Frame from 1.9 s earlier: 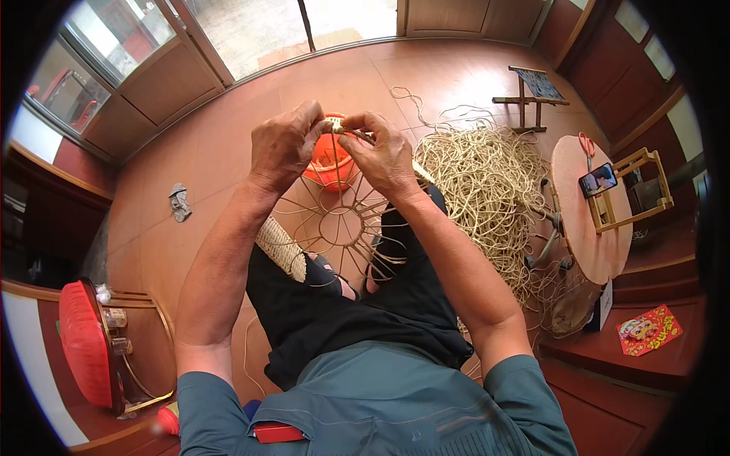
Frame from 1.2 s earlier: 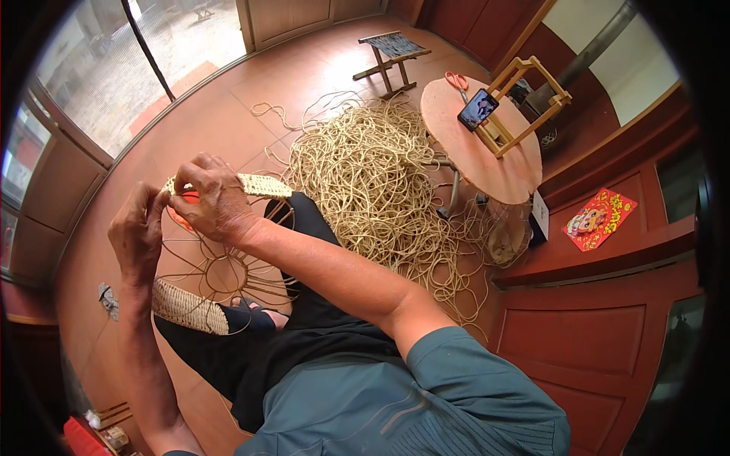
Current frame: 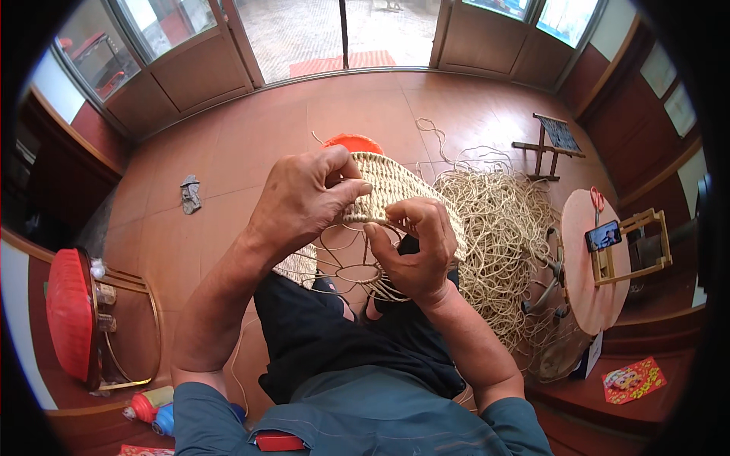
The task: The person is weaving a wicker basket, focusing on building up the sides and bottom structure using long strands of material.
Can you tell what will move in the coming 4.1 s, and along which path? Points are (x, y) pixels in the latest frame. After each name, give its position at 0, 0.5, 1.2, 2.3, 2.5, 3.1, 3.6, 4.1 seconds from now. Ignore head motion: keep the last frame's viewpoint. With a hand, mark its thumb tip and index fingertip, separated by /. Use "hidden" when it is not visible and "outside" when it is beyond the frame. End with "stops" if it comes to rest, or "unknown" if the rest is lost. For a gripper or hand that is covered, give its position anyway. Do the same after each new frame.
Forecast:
partly woven wire-frame basket: (365, 217) (353, 217) (385, 211) (402, 219) (405, 219) (401, 224) (390, 222) (381, 221)
long wicker weaving strand: (363, 205) (369, 211) (361, 228) (353, 196) (358, 199) (338, 219) (331, 188) (323, 189)
left hand: (360, 185)/(349, 186) (367, 193)/(353, 192) (341, 213)/(347, 195) (326, 229)/(352, 208) (326, 226)/(368, 204) (312, 227)/(355, 170) (333, 273)/(342, 253) (320, 223)/(342, 206)
right hand: (373, 226)/(392, 211) (381, 229)/(388, 218) (369, 236)/(377, 227) (362, 232)/(373, 228) (362, 232)/(374, 227) (361, 230)/(369, 217) stops

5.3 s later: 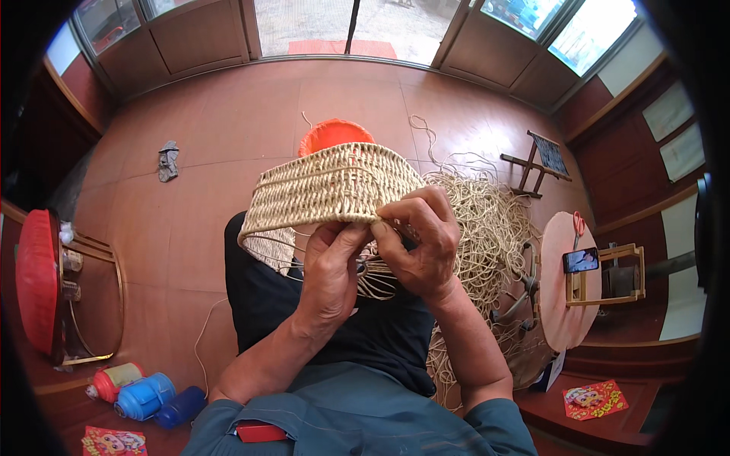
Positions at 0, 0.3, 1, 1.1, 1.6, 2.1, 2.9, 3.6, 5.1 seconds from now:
partly woven wire-frame basket: (336, 211) (333, 212) (340, 207) (339, 208) (341, 207) (371, 210) (382, 216) (382, 216) (375, 223)
long wicker weaving strand: (359, 177) (354, 178) (360, 178) (357, 175) (358, 176) (350, 191) (338, 170) (337, 173) (341, 165)
left hand: (355, 220)/(367, 205) (359, 223)/(369, 205) (357, 222)/(363, 203) (355, 220)/(361, 195) (353, 224)/(362, 198) (337, 221)/(343, 198) (313, 216)/(336, 199) (314, 218)/(343, 204) (370, 207)/(364, 173)
right hand: (379, 224)/(385, 214) (383, 223)/(384, 211) (378, 222)/(384, 215) (380, 221)/(383, 211) (377, 220)/(387, 205) (371, 221)/(380, 212) (364, 220)/(375, 215) (366, 222)/(377, 217) (365, 178)/(380, 174)

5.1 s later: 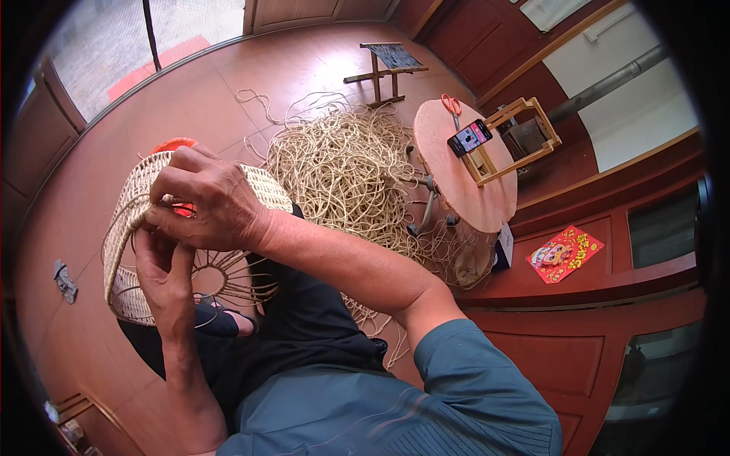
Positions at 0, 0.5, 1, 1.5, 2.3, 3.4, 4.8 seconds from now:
partly woven wire-frame basket: (194, 245) (177, 245) (181, 254) (181, 252) (188, 244) (188, 244) (195, 234)
long wicker weaving strand: (131, 217) (182, 206) (193, 196) (193, 205) (187, 206) (227, 301) (116, 216)
left hand: (182, 233)/(163, 202) (195, 229)/(185, 228) (201, 238)/(197, 228) (201, 246)/(198, 233) (196, 243)/(194, 241) (256, 340)/(254, 333) unknown
right hand: (154, 215)/(163, 200) (181, 170)/(184, 165) (185, 158)/(192, 154) (185, 160)/(192, 158) (173, 150)/(183, 147) (207, 246)/(204, 237) (198, 241)/(189, 233)

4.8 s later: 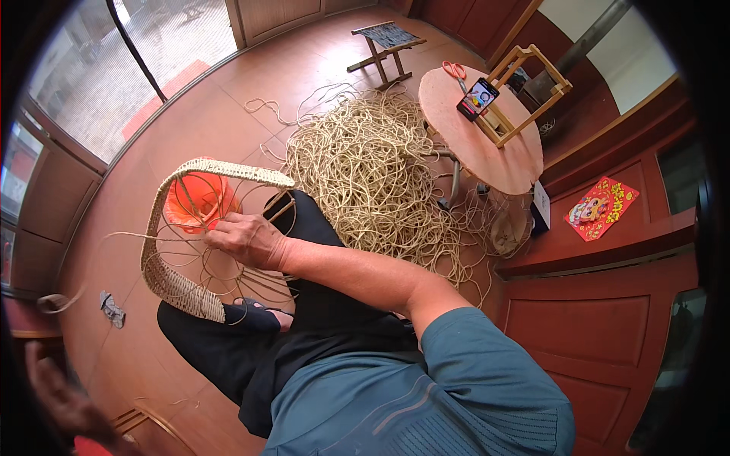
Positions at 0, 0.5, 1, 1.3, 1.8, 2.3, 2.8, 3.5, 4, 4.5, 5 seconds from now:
long wicker weaving strand: (143, 236) (173, 247) (177, 249) (178, 248) (188, 244) (200, 327) (171, 304) (183, 290) (183, 291) (225, 282) (170, 325)
left hand: (42, 366)/(33, 341) (240, 272)/(229, 252) (240, 271)/(219, 246) (243, 270)/(218, 245) (235, 264)/(232, 263) (198, 405)/(197, 413) (182, 446)/(163, 440) (237, 283)/(202, 263) (241, 277)/(203, 251) (232, 314)/(223, 299) outside
right hand: (220, 245)/(210, 240) (229, 240)/(219, 235) (226, 243)/(223, 235) (225, 240)/(222, 233) (233, 244)/(214, 233) (222, 248)/(221, 236) (211, 245)/(214, 233) (219, 244)/(219, 239) (224, 243)/(215, 235) (225, 248)/(219, 239) (208, 256)/(217, 243)

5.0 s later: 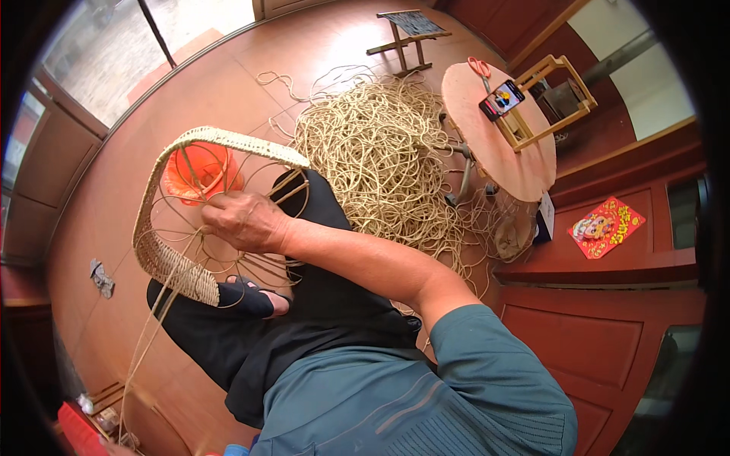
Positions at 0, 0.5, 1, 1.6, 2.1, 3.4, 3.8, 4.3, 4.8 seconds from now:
long wicker weaving strand: (160, 302) (172, 249) (222, 271) (225, 279) (221, 251) (199, 286) (117, 331) (164, 322) (215, 280)
left hand: (102, 442)/(115, 442) (146, 340)/(143, 328) (240, 287)/(241, 279) (247, 299)/(250, 292) (233, 272)/(229, 258) (190, 340)/(176, 324) unknown
right hand: (207, 233)/(218, 219) (207, 227)/(205, 219) (219, 225)/(211, 220) (212, 228)/(211, 220) (212, 228)/(212, 219) (218, 228)/(220, 218) (214, 225)/(220, 217) (209, 220)/(213, 213) (217, 220)/(217, 212)

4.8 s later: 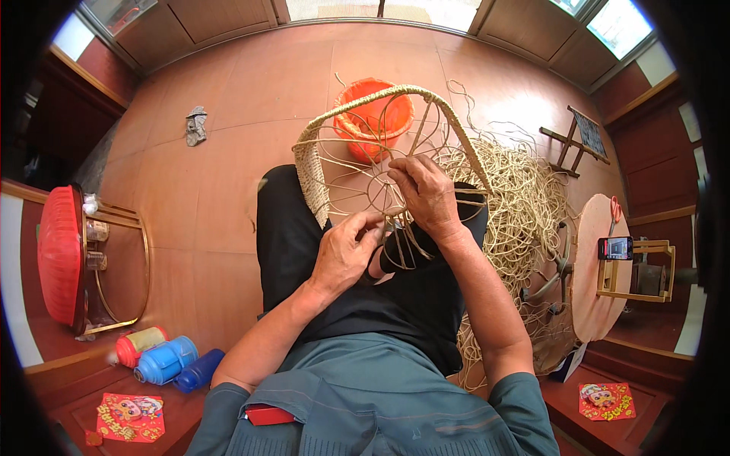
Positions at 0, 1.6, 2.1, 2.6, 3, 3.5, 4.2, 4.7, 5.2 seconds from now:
long wicker weaving strand: (348, 213) (360, 211) (265, 173) (265, 190) (288, 182) (360, 157) (396, 125) (404, 134) (406, 137)
left hand: (380, 232)/(381, 221) (334, 252)/(333, 266) unknown
right hand: (392, 172)/(396, 165) (391, 181)/(396, 172) (373, 173)/(382, 169) (369, 171)/(375, 171) (371, 170)/(378, 167) (377, 175)/(385, 165) (383, 175)/(397, 172) (412, 175)/(420, 167) (465, 132)/(471, 122)

